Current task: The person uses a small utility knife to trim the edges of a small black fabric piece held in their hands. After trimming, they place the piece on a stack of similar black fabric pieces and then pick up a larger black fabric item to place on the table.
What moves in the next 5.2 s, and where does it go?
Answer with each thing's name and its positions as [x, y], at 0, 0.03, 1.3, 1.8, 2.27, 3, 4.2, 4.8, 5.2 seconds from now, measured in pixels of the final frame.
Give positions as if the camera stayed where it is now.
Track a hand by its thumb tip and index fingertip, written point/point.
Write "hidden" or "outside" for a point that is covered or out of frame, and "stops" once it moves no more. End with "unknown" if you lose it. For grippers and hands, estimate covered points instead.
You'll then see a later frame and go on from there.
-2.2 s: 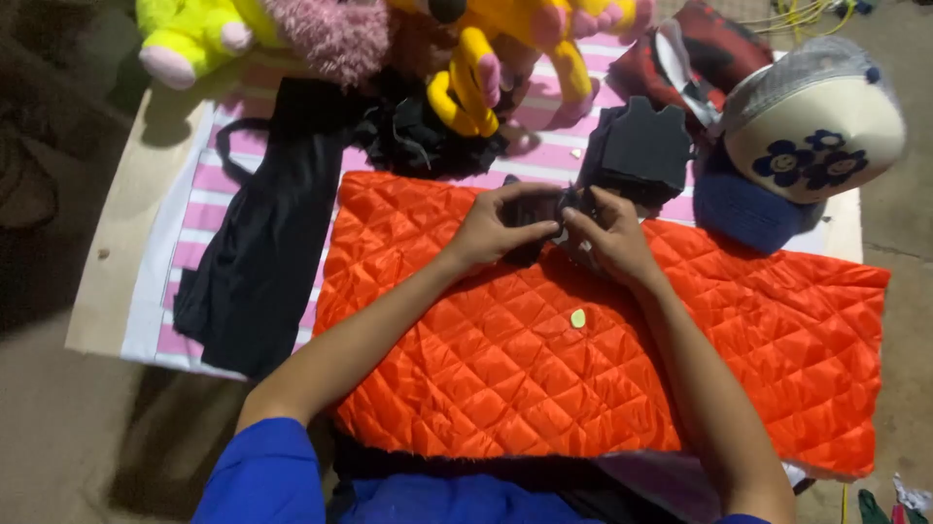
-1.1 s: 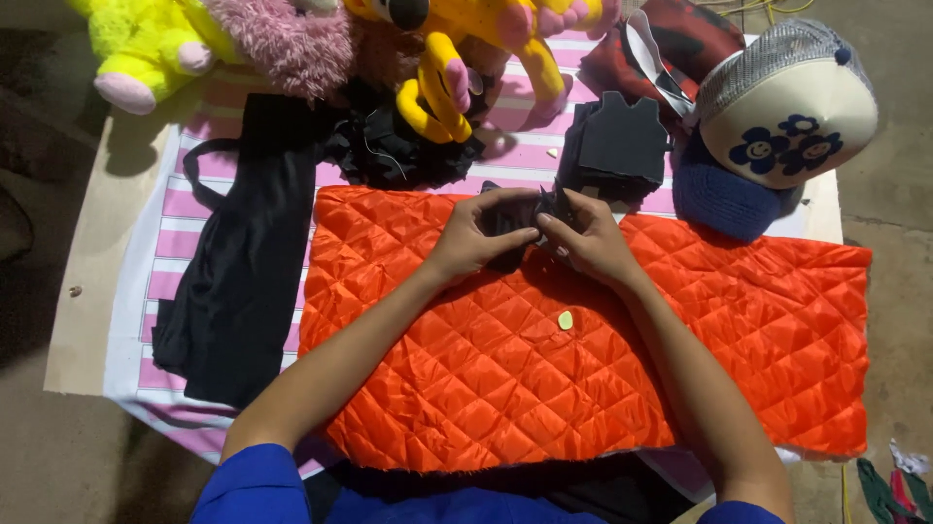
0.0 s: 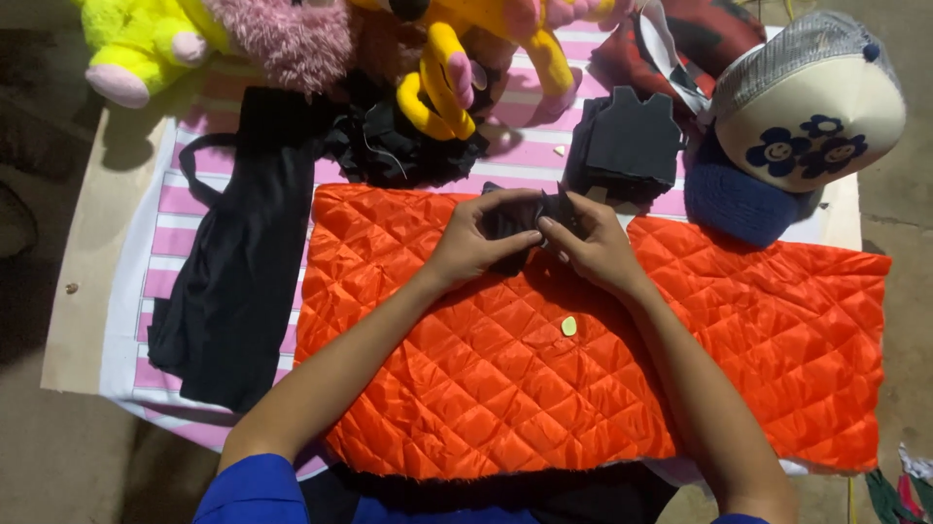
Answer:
small black fabric piece: [512, 226] [513, 226] [526, 220] [516, 296] [502, 316] [482, 324] [487, 334] [479, 334] [478, 332]
small metal thread snips: [558, 213] [559, 213] [574, 205] [578, 274] [576, 301] [560, 335] [544, 328] [525, 345] [525, 343]
left hand: [545, 244]/[541, 191] [544, 244]/[541, 192] [525, 241]/[545, 225] [523, 313]/[540, 297] [520, 325]/[526, 299] [499, 333]/[496, 287] [499, 332]/[499, 307] [506, 333]/[488, 297] [509, 341]/[490, 300]
right hand: [542, 222]/[547, 231] [542, 222]/[547, 231] [562, 214]/[565, 217] [556, 284]/[570, 293] [543, 302]/[549, 309] [551, 341]/[527, 333] [543, 324]/[513, 334] [528, 340]/[490, 348] [524, 354]/[501, 344]

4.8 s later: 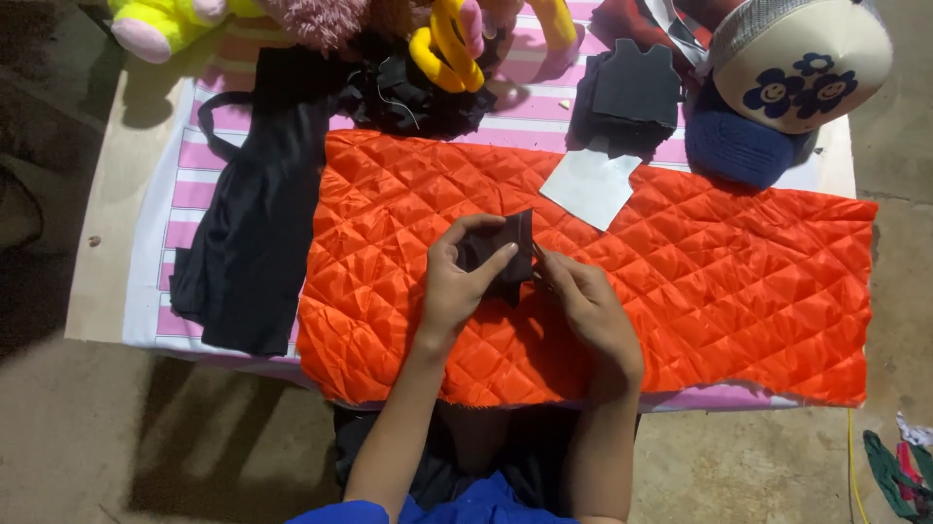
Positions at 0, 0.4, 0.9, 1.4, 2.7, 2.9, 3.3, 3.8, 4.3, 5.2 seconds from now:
small black fabric piece: [500, 255] [499, 252] [502, 252] [501, 250] [502, 250] [502, 251] [501, 254] [496, 250] [515, 259] [530, 223]
small metal thread snips: [542, 263] [542, 263] [543, 265] [543, 263] [545, 261] [545, 263] [544, 261] [546, 261] [567, 254] [574, 195]
left hand: [525, 252]/[508, 221] [528, 258]/[510, 222] [528, 264]/[513, 221] [527, 261]/[513, 219] [530, 261]/[516, 218] [529, 261]/[516, 219] [525, 257]/[510, 218] [521, 250]/[507, 217] [537, 256]/[527, 222] [537, 222]/[539, 200]
right hand: [545, 258]/[510, 269] [541, 272]/[520, 266] [544, 273]/[525, 259] [545, 271]/[526, 256] [547, 262]/[525, 272] [544, 264]/[523, 280] [550, 261]/[530, 254] [551, 263]/[536, 287] [528, 261]/[533, 263] [547, 212]/[544, 205]

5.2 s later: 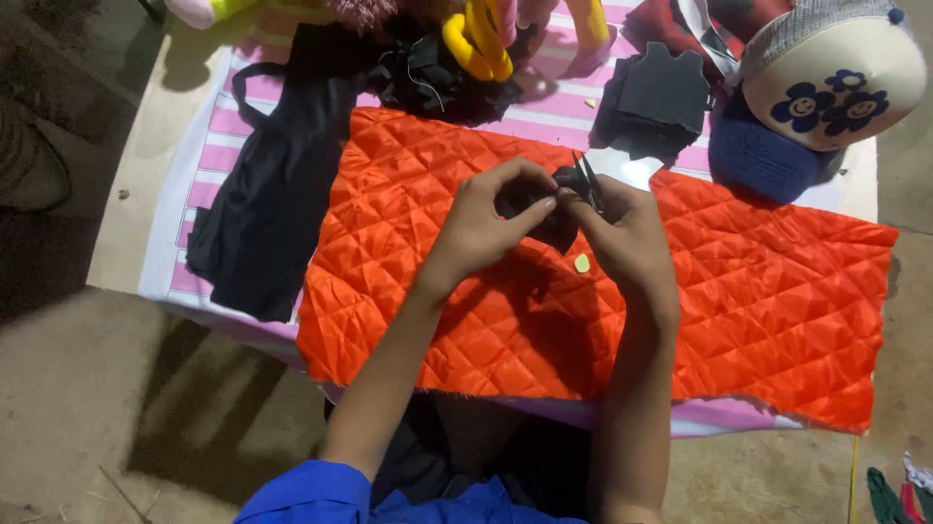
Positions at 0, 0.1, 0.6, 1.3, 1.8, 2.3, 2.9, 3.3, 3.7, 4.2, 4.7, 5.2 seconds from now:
small black fabric piece: [542, 208] [536, 213] [532, 202] [527, 195] [539, 170] [541, 191] [518, 185] [521, 190] [523, 193] [520, 192] [514, 201] [528, 208]
small metal thread snips: [589, 183] [590, 189] [587, 185] [579, 165] [597, 148] [599, 176] [572, 173] [577, 197] [576, 200] [570, 228] [575, 202] [575, 215]
left hand: [549, 208]/[554, 185] [548, 209]/[554, 188] [549, 199]/[546, 178] [544, 183]/[543, 163] [553, 165]/[548, 142] [570, 185]/[571, 163] [548, 182]/[537, 155] [548, 193]/[534, 158] [550, 202]/[536, 158] [540, 194]/[528, 155] [541, 204]/[528, 165] [555, 210]/[541, 166]
right hand: [560, 198]/[557, 192] [562, 203]/[565, 198] [562, 197]/[556, 187] [558, 183]/[555, 176] [568, 164]/[565, 157] [575, 189]/[569, 177] [583, 171]/[562, 198] [590, 203]/[565, 217] [577, 212]/[558, 201] [567, 231]/[553, 221] [574, 194]/[557, 203] [580, 227]/[564, 208]

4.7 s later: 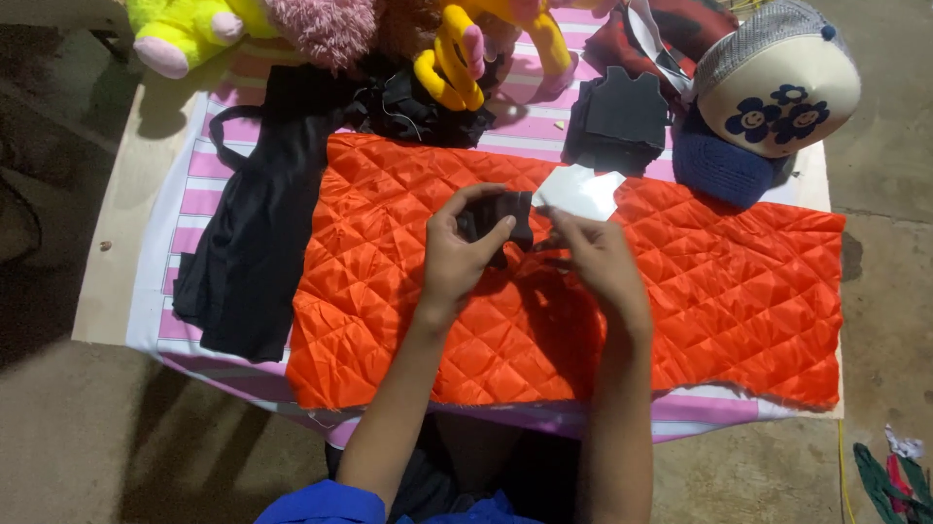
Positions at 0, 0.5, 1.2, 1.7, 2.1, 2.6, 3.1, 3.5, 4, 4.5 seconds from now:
small black fabric piece: [497, 220] [510, 225] [514, 220] [511, 217] [511, 217] [518, 218] [550, 258] [535, 246] [533, 246] [517, 243]
small metal thread snips: [554, 217] [555, 229] [559, 225] [556, 226] [556, 223] [577, 212] [581, 241] [583, 224] [586, 212] [558, 225]
left hand: [523, 221]/[507, 186] [536, 226]/[519, 186] [543, 230]/[526, 180] [539, 228]/[522, 179] [540, 229]/[523, 179] [542, 221]/[536, 181] [547, 240]/[544, 199] [541, 235]/[526, 208] [535, 228]/[543, 211] [533, 221]/[529, 199]
right hand: [553, 209]/[537, 219] [561, 240]/[545, 223] [561, 237]/[544, 216] [559, 236]/[543, 216] [555, 233]/[541, 212] [577, 214]/[562, 204] [556, 256]/[557, 248] [554, 242]/[558, 219] [550, 230]/[557, 206] [568, 234]/[545, 227]

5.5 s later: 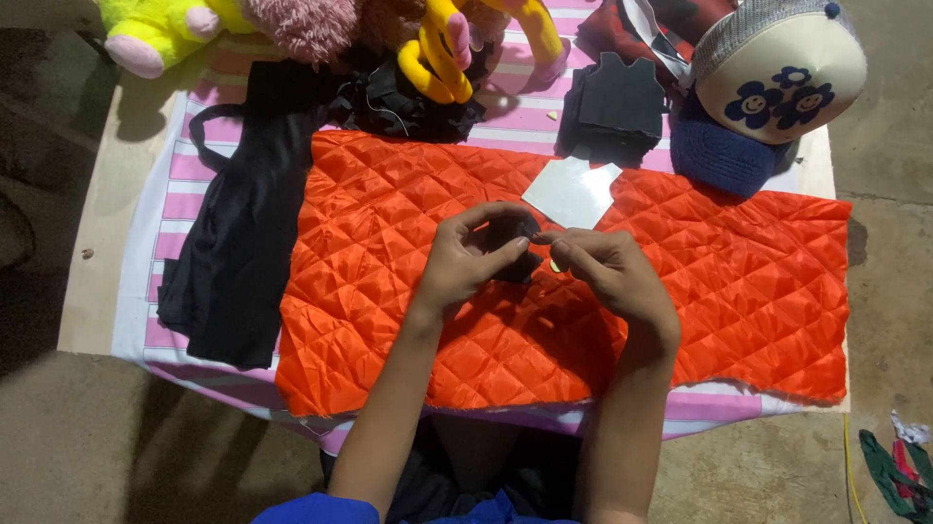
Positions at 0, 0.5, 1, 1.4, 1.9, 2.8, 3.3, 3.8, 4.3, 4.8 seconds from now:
small black fabric piece: [509, 245] [511, 245] [513, 244] [512, 243] [515, 245] [520, 252] [521, 251] [533, 260] [522, 247] [526, 252]
small metal thread snips: [551, 240] [551, 239] [551, 238] [550, 236] [552, 235] [571, 228] [575, 224] [587, 211] [562, 241] [562, 243]
left hand: [532, 243]/[528, 206] [536, 249]/[531, 206] [539, 248]/[532, 204] [539, 248]/[531, 200] [546, 252]/[535, 201] [536, 255]/[515, 176] [535, 239]/[517, 200] [546, 244]/[551, 219] [538, 245]/[537, 207] [545, 259]/[547, 212]
right hand: [548, 244]/[569, 290] [546, 238]/[566, 284] [547, 238]/[560, 282] [552, 237]/[556, 279] [548, 237]/[560, 281] [543, 244]/[544, 225] [554, 239]/[554, 230] [576, 221]/[565, 227] [573, 250]/[552, 238] [564, 246]/[572, 289]

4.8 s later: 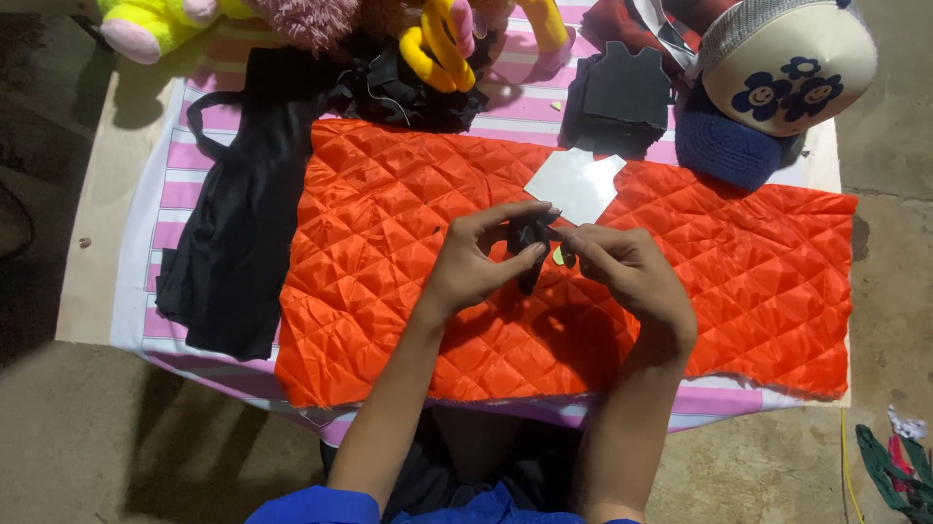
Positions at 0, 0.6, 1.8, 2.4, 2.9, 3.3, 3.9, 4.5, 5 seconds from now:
small black fabric piece: [529, 245] [532, 247] [529, 246] [530, 249] [531, 250] [523, 254] [528, 221] [518, 235] [520, 237]
small metal thread snips: [566, 236] [567, 234] [558, 233] [562, 234] [562, 235] [589, 224] [606, 207] [592, 211] [591, 209]
left hand: [548, 252]/[551, 203] [550, 258]/[553, 204] [550, 260]/[551, 200] [548, 264]/[549, 200] [549, 263]/[550, 199] [536, 251]/[534, 186] [523, 228]/[515, 207] [502, 215]/[513, 200] [523, 234]/[535, 213]
right hand: [568, 238]/[576, 282] [565, 237]/[579, 283] [552, 232]/[557, 273] [558, 233]/[550, 269] [560, 232]/[543, 258] [545, 239]/[553, 215] [578, 219]/[572, 215] [564, 226]/[566, 232] [563, 225]/[564, 229]

